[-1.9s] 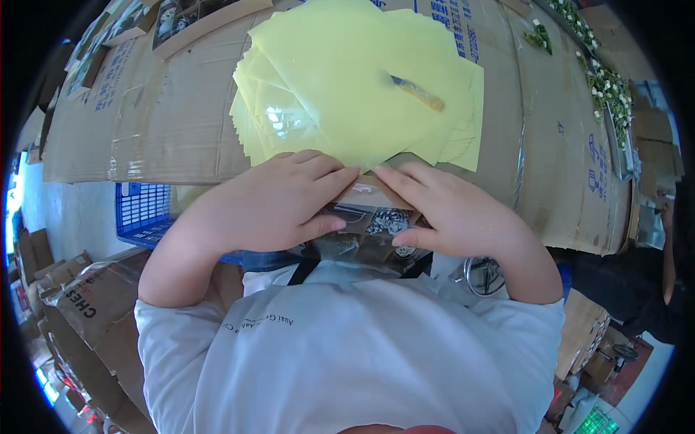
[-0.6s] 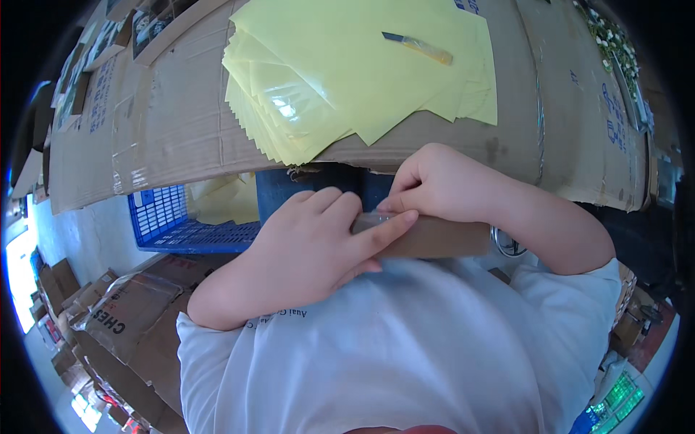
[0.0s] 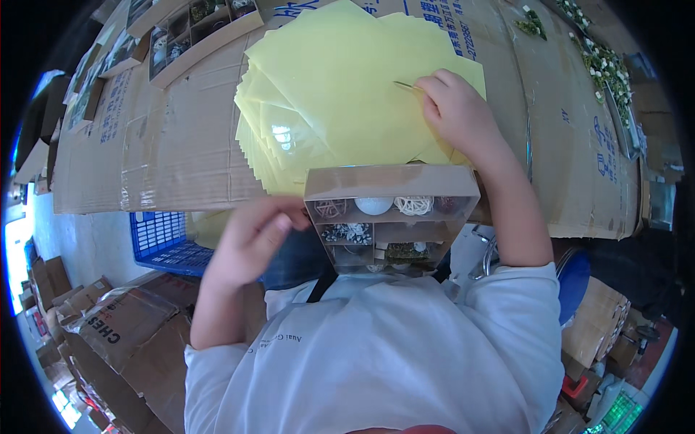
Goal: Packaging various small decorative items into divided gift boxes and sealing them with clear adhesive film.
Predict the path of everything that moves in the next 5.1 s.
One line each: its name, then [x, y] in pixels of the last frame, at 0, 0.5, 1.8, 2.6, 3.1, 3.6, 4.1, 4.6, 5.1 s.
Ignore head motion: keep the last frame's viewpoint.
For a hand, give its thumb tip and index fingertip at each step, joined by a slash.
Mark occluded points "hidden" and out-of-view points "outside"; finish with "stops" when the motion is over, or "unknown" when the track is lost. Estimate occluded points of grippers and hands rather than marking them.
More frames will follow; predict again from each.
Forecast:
divided gift box of ornaments with clear lid: [391, 217] [391, 217] [393, 223] [408, 234] [348, 216] [359, 245] [382, 274] [373, 272] [362, 270]
yellow utility knife: [418, 92] [427, 84] [433, 87] [439, 93] stops
piece of clear adhesive film: hidden hidden [431, 140] [388, 191] [376, 196] [356, 204] [387, 253] [388, 271] [372, 261]
left hand: [296, 218]/[306, 207] [387, 88]/[401, 83] [382, 183]/[376, 157] [386, 250]/[415, 203] [278, 224]/[281, 156] [321, 306]/[299, 134] [343, 323]/[371, 229] [341, 310]/[375, 240] [344, 309]/[354, 207]
right hand: [430, 99]/[421, 84] [437, 97]/[427, 78] [434, 117]/[436, 112] [393, 183]/[397, 185] [423, 139]/[426, 146] [392, 162]/[379, 173] [363, 226]/[388, 252] [375, 254]/[387, 259] [388, 265]/[394, 256]

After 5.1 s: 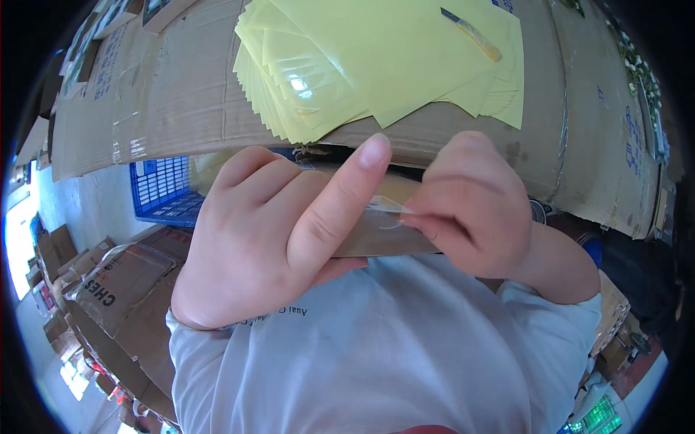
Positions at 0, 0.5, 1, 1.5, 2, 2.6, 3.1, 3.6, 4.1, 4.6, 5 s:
divided gift box of ornaments with clear lid: [375, 222] [369, 222] [391, 218] [413, 206] [384, 211] [355, 208] [348, 202] [343, 205] [385, 202] [360, 196] [364, 199]
piece of clear adhesive film: [389, 212] [391, 208] [412, 196] [412, 184] [399, 179] [386, 165] [386, 156] [380, 163] [383, 154] [381, 163] [379, 170]
left hand: [351, 269]/[372, 135] [364, 265]/[376, 167] [365, 191]/[379, 172] [355, 188]/[369, 169] [347, 168]/[362, 158] [347, 150]/[351, 143] [341, 131]/[340, 124] [337, 140]/[331, 134] [353, 206]/[363, 145] [347, 239]/[370, 173] [340, 245]/[366, 183]
right hand: [408, 218]/[418, 206] [418, 209]/[415, 211] [429, 194]/[431, 197] [390, 229]/[413, 131] [388, 238]/[392, 164] [397, 222]/[378, 183] [394, 222]/[372, 179] [391, 222]/[371, 185] [399, 225]/[378, 184] [401, 198]/[405, 157] [403, 171]/[403, 168]

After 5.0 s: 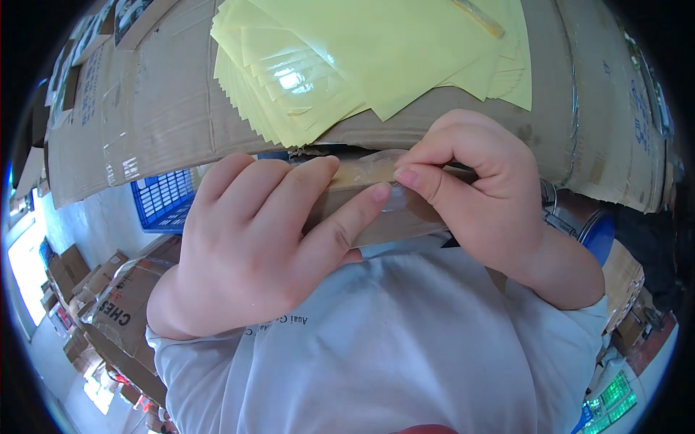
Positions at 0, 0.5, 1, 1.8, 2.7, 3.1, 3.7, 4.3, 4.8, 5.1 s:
divided gift box of ornaments with clear lid: [369, 206] [378, 210] [361, 210] [387, 223] [245, 98] [188, 50] [207, 143] [260, 84] [172, 40] [157, 7]
piece of clear adhesive film: [382, 174] [392, 185] [375, 199] hidden hidden hidden hidden hidden hidden hidden
left hand: [348, 256]/[370, 190] [339, 259]/[385, 215] [341, 242]/[379, 210] [344, 263]/[368, 202] [114, 207]/[136, 131] [117, 177]/[133, 126] [86, 210]/[85, 132] [184, 177]/[206, 136] [111, 118]/[126, 99] [93, 83]/[103, 73]
right hand: [410, 171]/[409, 169] [410, 135]/[410, 97] [384, 191]/[382, 185] [349, 189]/[359, 177] [526, 103]/[493, 54] [473, 65]/outside [369, 145]/[378, 32] [391, 74]/[398, 4] [462, 30]/outside [540, 86]/[527, 73]

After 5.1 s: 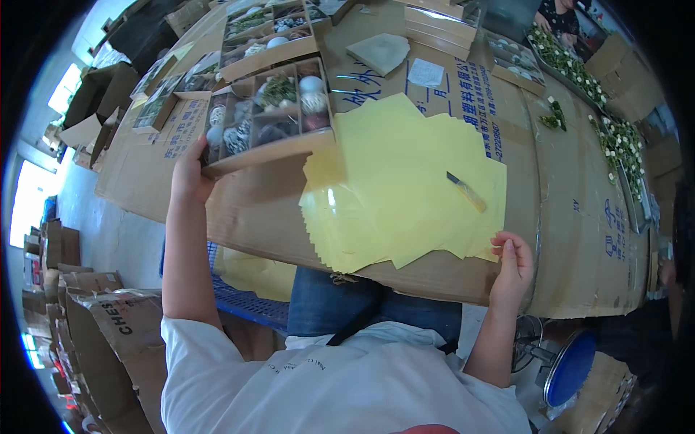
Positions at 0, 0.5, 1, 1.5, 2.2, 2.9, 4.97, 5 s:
divided gift box of ornaments with clear lid: [269, 114] [257, 58] [286, 47] [268, 78] [269, 65] [270, 77] stops
second divided gift box of ornaments: hidden hidden hidden hidden hidden [605, 232] [584, 297] [581, 295]
left hand: [200, 135]/[209, 133] [210, 100]/[211, 96] [264, 97]/[243, 62] [230, 105]/[211, 82] [251, 109]/[248, 70] [246, 148]/[227, 111] [275, 221]/[276, 206] [277, 224]/[279, 208]
right hand: [507, 240]/[499, 232] [496, 245]/[492, 240] [498, 246]/[493, 241] [495, 244]/[491, 240] [495, 243]/[491, 237] [536, 235]/[535, 228] [584, 334]/[574, 330] [583, 334]/[575, 329]

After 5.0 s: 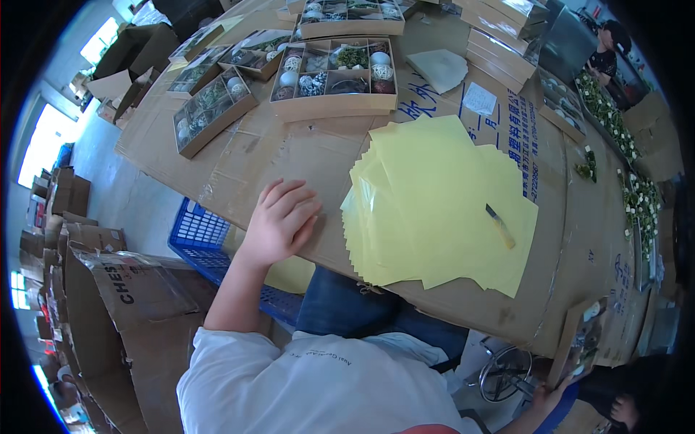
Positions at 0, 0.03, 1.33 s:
second divided gift box of ornaments: [579, 342] [577, 339] [403, 321]
left hand: [311, 220]/[317, 205] [313, 222]/[319, 207] [343, 320]/[354, 284]
right hand: [572, 376]/[564, 371] [571, 376]/[564, 370] [444, 342]/[476, 310]

